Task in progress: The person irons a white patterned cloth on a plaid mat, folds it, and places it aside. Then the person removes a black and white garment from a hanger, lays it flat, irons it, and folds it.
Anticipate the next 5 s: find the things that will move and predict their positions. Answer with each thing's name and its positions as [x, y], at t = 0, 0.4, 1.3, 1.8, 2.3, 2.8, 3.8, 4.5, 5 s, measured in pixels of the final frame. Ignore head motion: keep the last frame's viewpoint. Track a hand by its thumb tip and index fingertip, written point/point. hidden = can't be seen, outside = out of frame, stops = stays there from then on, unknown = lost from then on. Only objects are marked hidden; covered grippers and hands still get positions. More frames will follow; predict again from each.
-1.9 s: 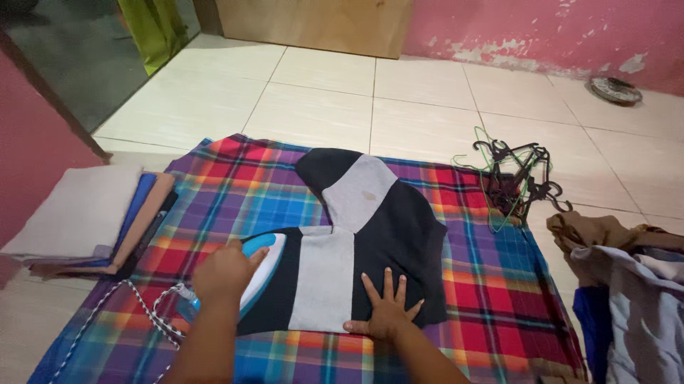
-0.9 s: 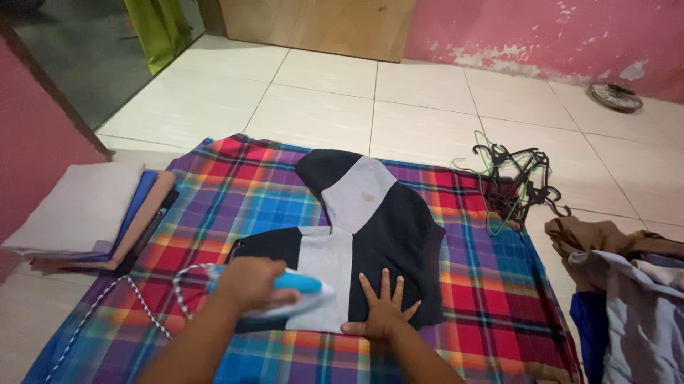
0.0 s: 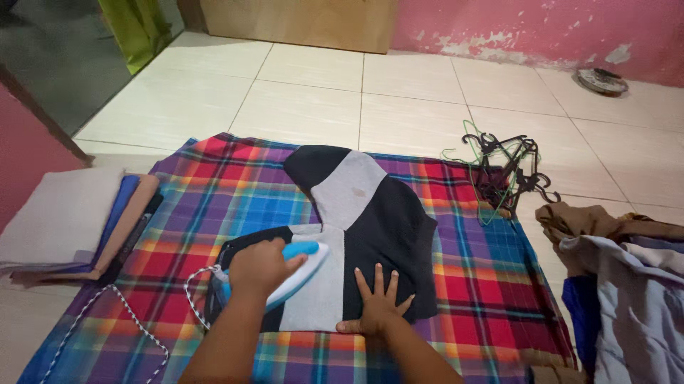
blue and white iron: [278, 274] [287, 281] [294, 267] [297, 274] [306, 273] [329, 275] [347, 291] [350, 294] [360, 290]
left hand: [305, 262]/[280, 258] [304, 285]/[282, 268] [318, 255]/[291, 251] [319, 266]/[293, 259] [331, 265]/[303, 258] [353, 267]/[326, 259] [363, 302]/[344, 277] [369, 303]/[345, 281] [382, 294]/[357, 275]
right hand: [335, 335]/[356, 272] [335, 334]/[358, 269] [338, 333]/[363, 269] [395, 313]/[416, 279] [393, 317]/[415, 277] [393, 318]/[414, 277] [392, 335]/[415, 276] stops

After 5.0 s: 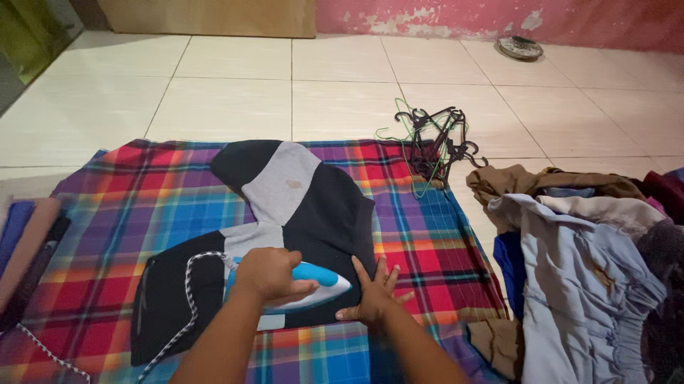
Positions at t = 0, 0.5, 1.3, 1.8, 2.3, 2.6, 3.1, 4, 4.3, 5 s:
blue and white iron: [293, 285] [285, 271] [265, 285] [266, 294] [253, 292] [192, 321] [164, 328] [107, 316] [94, 324] outside
left hand: [315, 285]/[289, 270] [314, 254]/[286, 255] [295, 269]/[267, 269] [291, 290]/[264, 283] [287, 270]/[260, 269] [231, 289]/[202, 293] [214, 302]/[183, 302] [165, 283]/[133, 286] [147, 283]/[116, 300] [55, 308]/[20, 322]
right hand: [336, 322]/[356, 258] [337, 324]/[357, 258] [338, 323]/[358, 259] [338, 324]/[358, 258] [338, 323]/[357, 260] [339, 323]/[358, 260] [286, 309]/[304, 263] [251, 337]/[273, 273] [250, 337]/[271, 275] [226, 329]/[247, 271]

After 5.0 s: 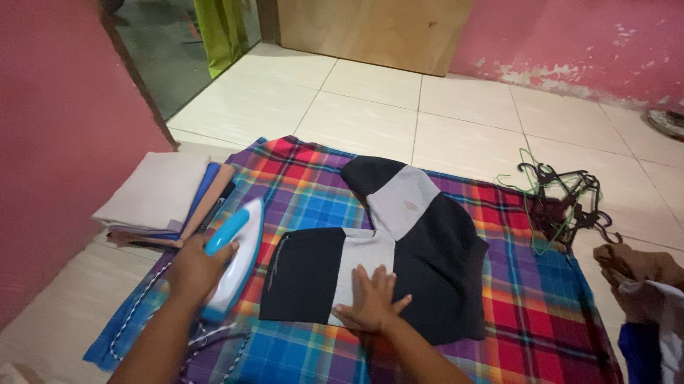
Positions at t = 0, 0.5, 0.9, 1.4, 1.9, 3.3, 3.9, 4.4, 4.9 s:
blue and white iron: [231, 256] [209, 232] [206, 251] [200, 266] [204, 263] [293, 370] stops
black and white garment: [397, 252] [397, 252] [397, 252] [397, 252] [397, 252] [393, 258] [384, 273] [366, 250] [389, 264]
left hand: [234, 248]/[209, 250] [218, 257]/[198, 234] [220, 281]/[193, 272] [216, 295]/[186, 285] [221, 280]/[187, 262] [420, 249]/[443, 227] [423, 257]/[437, 229] [395, 201]/[399, 187] [320, 224]/[312, 231]
right hand: [336, 312]/[359, 268] [281, 323]/[301, 266] [262, 331]/[285, 272] [254, 341]/[273, 278] [341, 305]/[357, 267] [451, 274]/[508, 258] [443, 245]/[439, 228] [458, 298]/[457, 286] [521, 268]/[513, 258]

